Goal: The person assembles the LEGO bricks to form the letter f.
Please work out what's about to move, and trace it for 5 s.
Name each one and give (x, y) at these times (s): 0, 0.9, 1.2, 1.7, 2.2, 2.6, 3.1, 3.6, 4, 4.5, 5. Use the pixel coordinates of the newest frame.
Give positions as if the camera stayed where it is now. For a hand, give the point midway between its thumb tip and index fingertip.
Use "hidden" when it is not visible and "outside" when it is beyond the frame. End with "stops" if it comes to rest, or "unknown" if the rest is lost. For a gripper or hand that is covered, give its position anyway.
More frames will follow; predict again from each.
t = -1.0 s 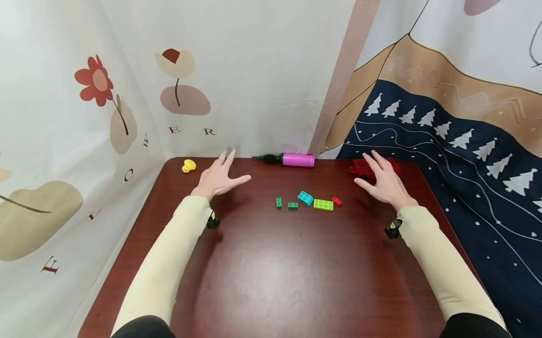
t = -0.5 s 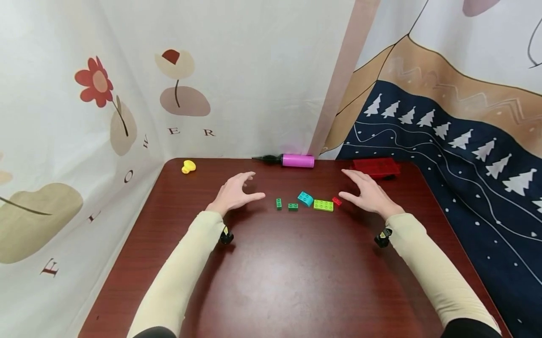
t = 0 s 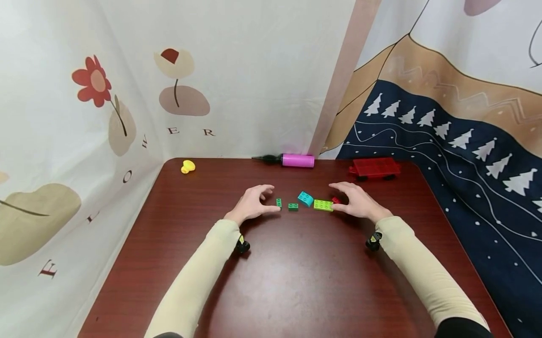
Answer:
small dark green LEGO brick: (293, 207) (293, 207) (293, 207) (292, 209) (292, 210) (290, 202) (284, 198) (281, 200) stops
right hand: (324, 197) (287, 204) (284, 207) (283, 210) (283, 211) (281, 204) (274, 200) (270, 202) stops

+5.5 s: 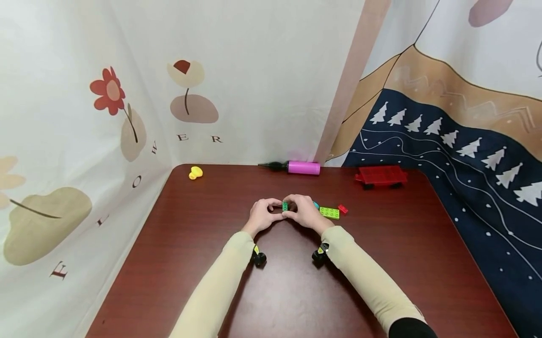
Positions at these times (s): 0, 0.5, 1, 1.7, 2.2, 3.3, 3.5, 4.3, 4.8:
long lime green LEGO brick: (329, 213) (329, 213) (329, 213) (327, 212) (328, 212) (327, 210) (325, 208) (305, 202) (291, 204)
right hand: (275, 209) (283, 207) (302, 207) (317, 212) (318, 214) (318, 211) (316, 208) (295, 203) (281, 204)

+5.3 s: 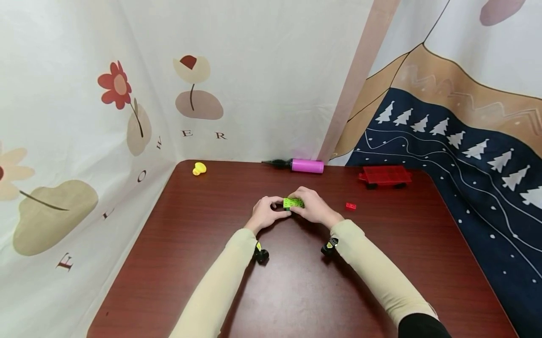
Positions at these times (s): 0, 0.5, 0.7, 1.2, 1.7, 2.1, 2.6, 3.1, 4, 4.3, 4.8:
right hand: (281, 204) (280, 204) (280, 204) (280, 205) (279, 204) (280, 205) (293, 199) (326, 201) (340, 208) stops

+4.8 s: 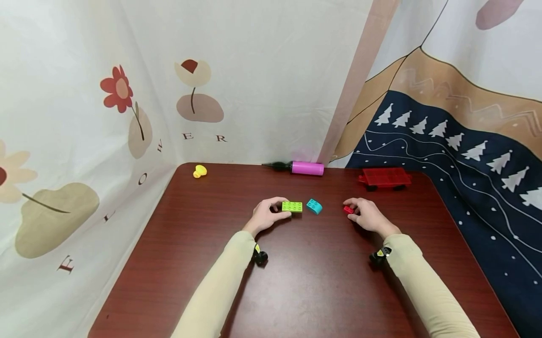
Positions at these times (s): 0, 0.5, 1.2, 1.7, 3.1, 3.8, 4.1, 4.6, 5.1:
small red LEGO brick: (348, 209) (348, 212) (341, 208) (328, 203) (291, 200) stops
right hand: (339, 210) (339, 214) (331, 210) (317, 204) (282, 202) stops

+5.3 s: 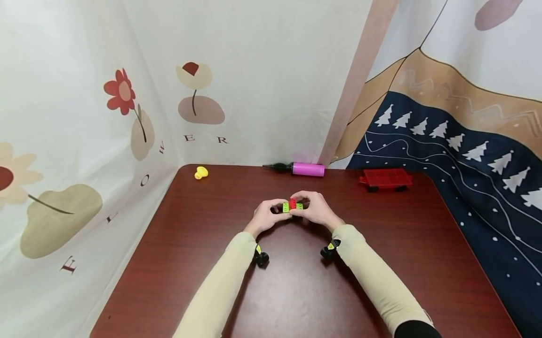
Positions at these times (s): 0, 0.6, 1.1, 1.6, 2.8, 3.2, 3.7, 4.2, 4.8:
right hand: (283, 206) (282, 206) (282, 205) (280, 206) (280, 206) (280, 206) (284, 203) (305, 198) (303, 204)

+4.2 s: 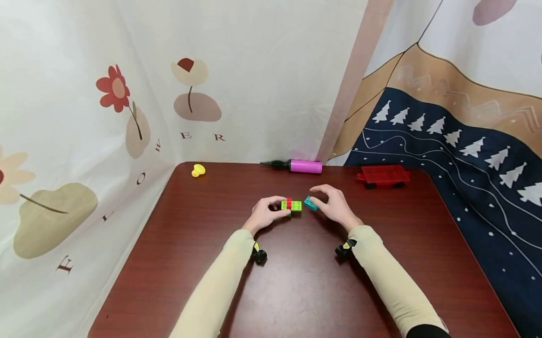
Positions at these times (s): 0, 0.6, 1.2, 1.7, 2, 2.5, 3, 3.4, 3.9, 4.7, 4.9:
turquoise LEGO brick: (311, 204) (312, 202) (312, 201) (310, 198) (305, 194) (294, 197) stops
right hand: (303, 195) (301, 201) (301, 201) (300, 197) (296, 194) (282, 198) stops

